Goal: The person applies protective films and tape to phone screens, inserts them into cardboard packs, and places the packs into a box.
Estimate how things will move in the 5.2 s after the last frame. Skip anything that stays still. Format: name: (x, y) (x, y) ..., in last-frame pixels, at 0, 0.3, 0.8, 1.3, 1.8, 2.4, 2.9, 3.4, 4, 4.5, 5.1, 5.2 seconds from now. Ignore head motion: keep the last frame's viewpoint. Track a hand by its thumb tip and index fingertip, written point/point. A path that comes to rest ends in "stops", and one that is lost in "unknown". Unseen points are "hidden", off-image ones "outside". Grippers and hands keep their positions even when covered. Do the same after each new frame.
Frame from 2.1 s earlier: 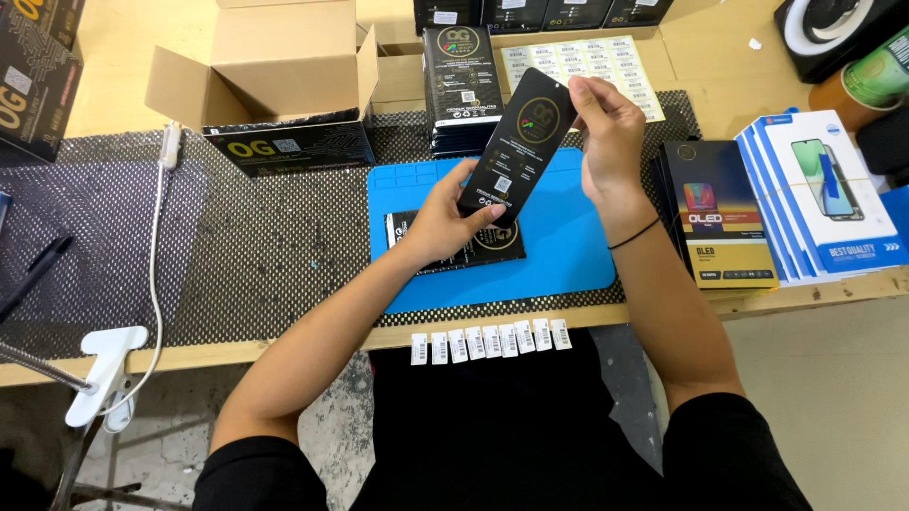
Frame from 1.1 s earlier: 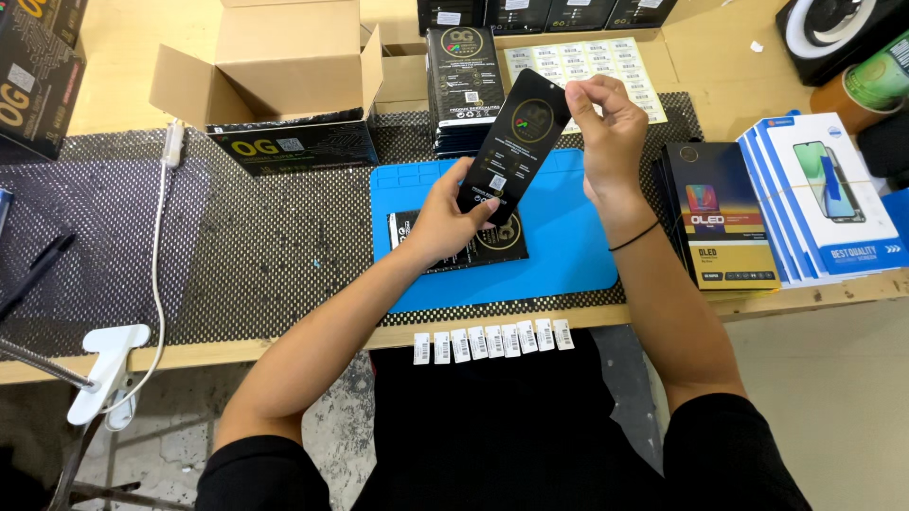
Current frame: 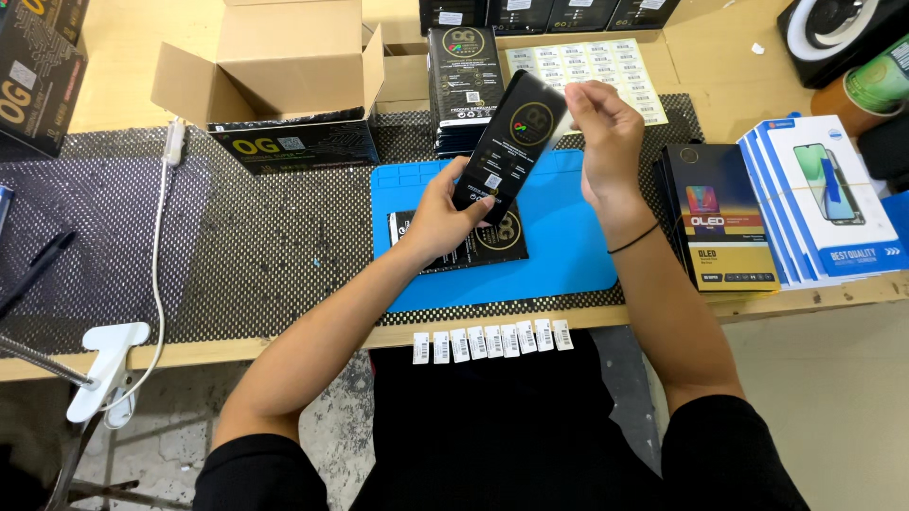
phone screen with flex cable: (511, 146) (513, 147) (498, 135) (501, 133) (515, 144) (508, 129) (532, 179) (511, 124) (483, 113) (507, 90) stops
left hand: (494, 199)/(490, 170) (496, 201)/(493, 170) (491, 190)/(483, 159) (494, 191)/(484, 153) (504, 203)/(501, 165) (496, 198)/(492, 159) (498, 242)/(519, 194) (451, 162)/(502, 157) (484, 171)/(477, 158) (505, 192)/(512, 186) (488, 191)/(514, 193) (490, 188)/(513, 196)
right hand: (570, 90)/(567, 89) (572, 90)/(571, 84) (541, 129)/(529, 126) (513, 138)/(506, 137) (568, 92)/(554, 91) (552, 106)/(528, 99) (513, 181)/(484, 134) (513, 132)/(519, 122) (489, 155)/(484, 145) (513, 140)/(503, 145) (515, 128)/(512, 146) (515, 131)/(513, 149)

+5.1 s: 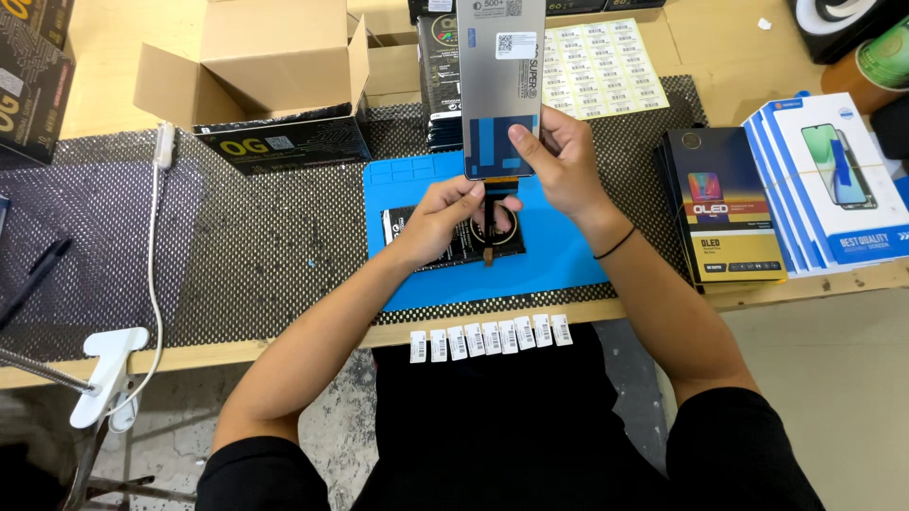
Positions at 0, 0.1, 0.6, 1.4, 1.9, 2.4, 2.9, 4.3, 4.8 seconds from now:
phone screen with flex cable: (501, 80) (504, 78) (484, 91) (540, 54) (567, 46) (563, 44) (535, 56) (492, 84) (461, 121)
left hand: (481, 184)/(509, 186) (483, 181)/(508, 189) (500, 194)/(498, 191) (505, 208)/(509, 180) (518, 233)/(507, 206) (520, 260)/(522, 242) (510, 229)/(508, 211) (429, 143)/(416, 129) (455, 153)/(457, 140)
right hand: (505, 118)/(503, 137) (506, 122)/(504, 141) (490, 143)/(485, 146) (548, 93)/(542, 67) (574, 75)/(579, 39) (573, 75)/(572, 48) (546, 91)/(542, 65) (500, 133)/(501, 108) (487, 155)/(490, 125)

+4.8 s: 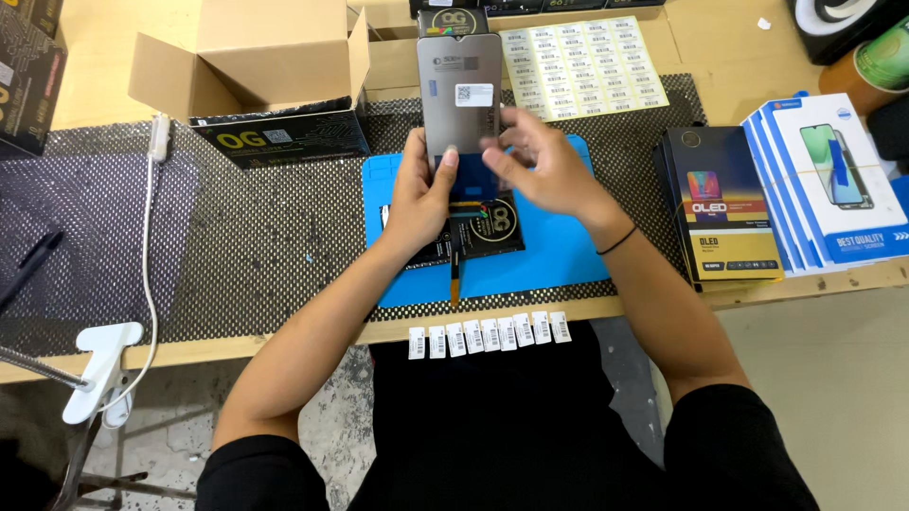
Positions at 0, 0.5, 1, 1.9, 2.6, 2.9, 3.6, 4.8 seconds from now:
phone screen with flex cable: (462, 116) (459, 118) (464, 118) (479, 131) (475, 125) (497, 144) (505, 124) (551, 75)
black OG cardboard sleeve: (456, 230) (456, 230) (456, 230) (456, 230) (456, 230) (456, 230) (456, 230) (426, 161)
small white barcode sticker: (560, 326) (560, 326) (561, 323) (493, 136) (486, 128) (506, 142) (511, 125) (565, 84)
left hand: (455, 149)/(458, 136) (451, 153)/(452, 142) (455, 155)/(456, 142) (471, 165)/(473, 150) (470, 164)/(469, 147) (485, 182)/(482, 168) (468, 161)/(481, 146) (492, 182)/(430, 103)
right hand: (488, 151)/(490, 121) (527, 275)/(539, 264) (561, 331)/(570, 321) (490, 135)/(491, 115) (495, 122)/(519, 95) (481, 136)/(510, 104) (529, 126)/(516, 90) (580, 94)/(638, 39)

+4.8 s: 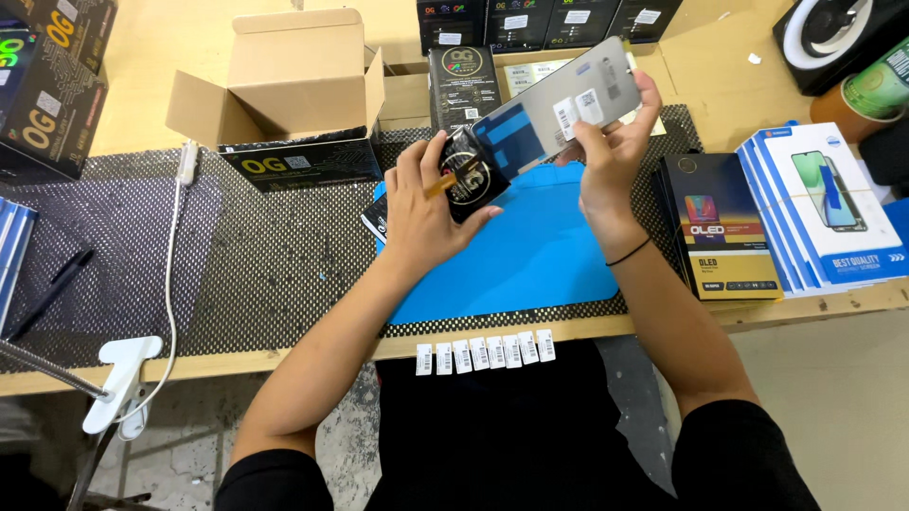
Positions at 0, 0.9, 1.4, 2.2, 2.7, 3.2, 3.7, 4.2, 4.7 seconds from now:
black OG cardboard sleeve: (438, 187) (463, 182) (388, 138) (300, 140) stops
black OG cardboard sleeve: (464, 88) (464, 88) (464, 88) (464, 88) (464, 88) (464, 88) (466, 106) (516, 156) (497, 167)
left hand: (499, 207)/(442, 135) (467, 178)/(442, 120) (334, 146)/(350, 122) (308, 131)/(307, 106) (481, 204)/(496, 185) (467, 193)/(482, 168) (454, 169)/(467, 135) (461, 194)/(490, 195) (513, 246)/(472, 133)
right hand: (582, 127)/(634, 77) (492, 173)/(493, 148) (529, 150)/(534, 125) (528, 152)/(542, 116) (492, 194)/(484, 179) (490, 185)/(483, 166) (508, 165)/(507, 146) (571, 119)/(577, 109) (516, 159)/(531, 137)

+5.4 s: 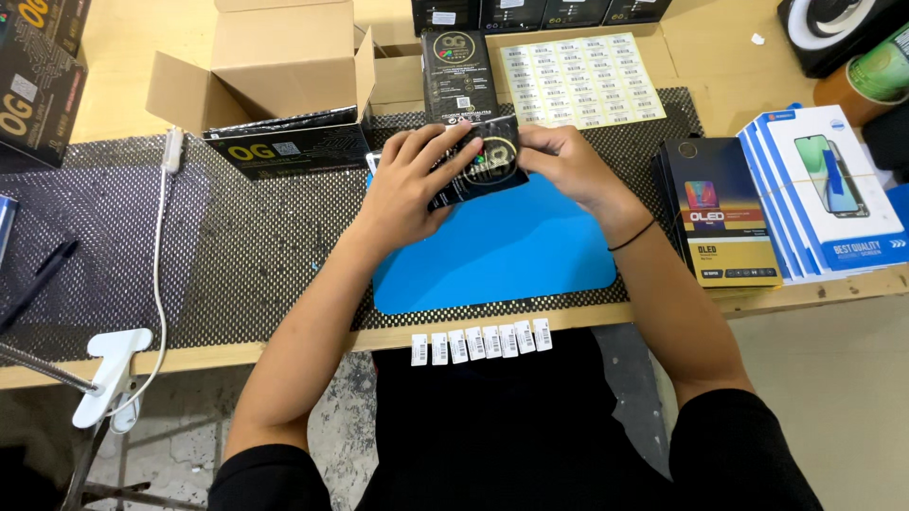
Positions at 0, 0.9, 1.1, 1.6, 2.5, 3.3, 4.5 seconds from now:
black OG cardboard sleeve: (462, 163) (451, 153) (423, 146) (413, 143) (414, 111) (405, 95) (405, 95)
phone screen with flex cable: hidden (585, 109) (562, 124) (544, 140) (535, 147) (501, 188) (449, 139)
clear printed protective film: hidden (585, 109) (562, 124) (544, 140) (535, 147) (501, 188) (449, 139)
left hand: (453, 198)/(480, 142) (472, 197)/(433, 139) (456, 168)/(407, 130) (431, 143)/(398, 148) (420, 171)/(405, 127) (449, 157)/(455, 131) (463, 173)/(444, 113)
right hand: (502, 153)/(493, 144) (662, 63)/(634, 74) (636, 72)/(614, 75) (606, 83)/(587, 83) (593, 87)/(575, 96) (517, 124)/(516, 143) (465, 217)/(465, 211)

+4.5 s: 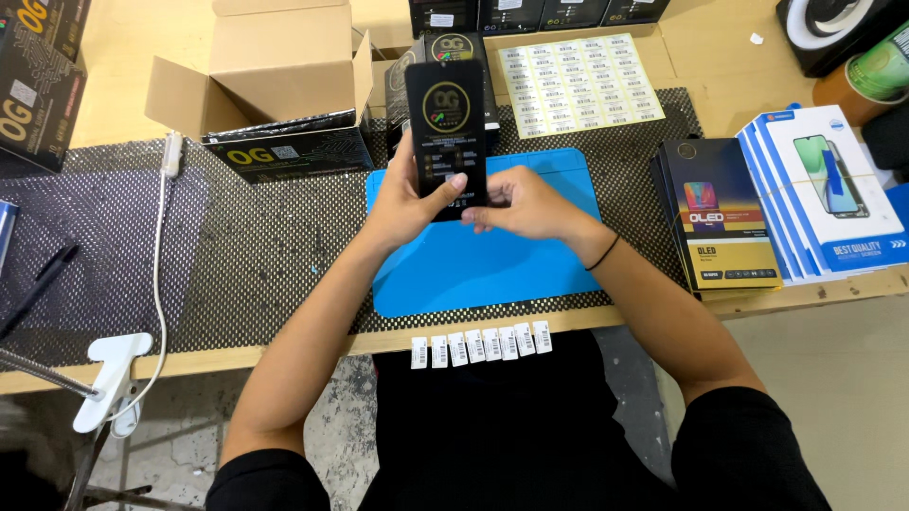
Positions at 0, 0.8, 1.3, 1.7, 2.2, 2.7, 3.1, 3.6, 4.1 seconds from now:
phone screen with flex cable: (447, 141) (480, 126) (514, 151) (510, 150) (460, 106) (427, 90) (425, 86) (439, 83) (433, 84)
clear printed protective film: (447, 141) (480, 126) (514, 151) (510, 150) (464, 136) (466, 138) (491, 138) (504, 136) (486, 150)
left hand: (461, 175)/(442, 115) (481, 193)/(480, 181) (502, 227)/(512, 188) (496, 216)/(501, 187) (468, 181)/(459, 155) (447, 162)/(433, 138) (452, 168)/(433, 132) (462, 171)/(437, 125) (452, 164)/(430, 120)
right hand: (463, 218)/(463, 213) (498, 146)/(507, 141) (562, 96)/(559, 85) (540, 109)/(544, 109) (490, 157)/(494, 156) (529, 138)/(531, 139) (574, 115)/(574, 119) (598, 98)/(591, 103) (566, 132)/(565, 132)

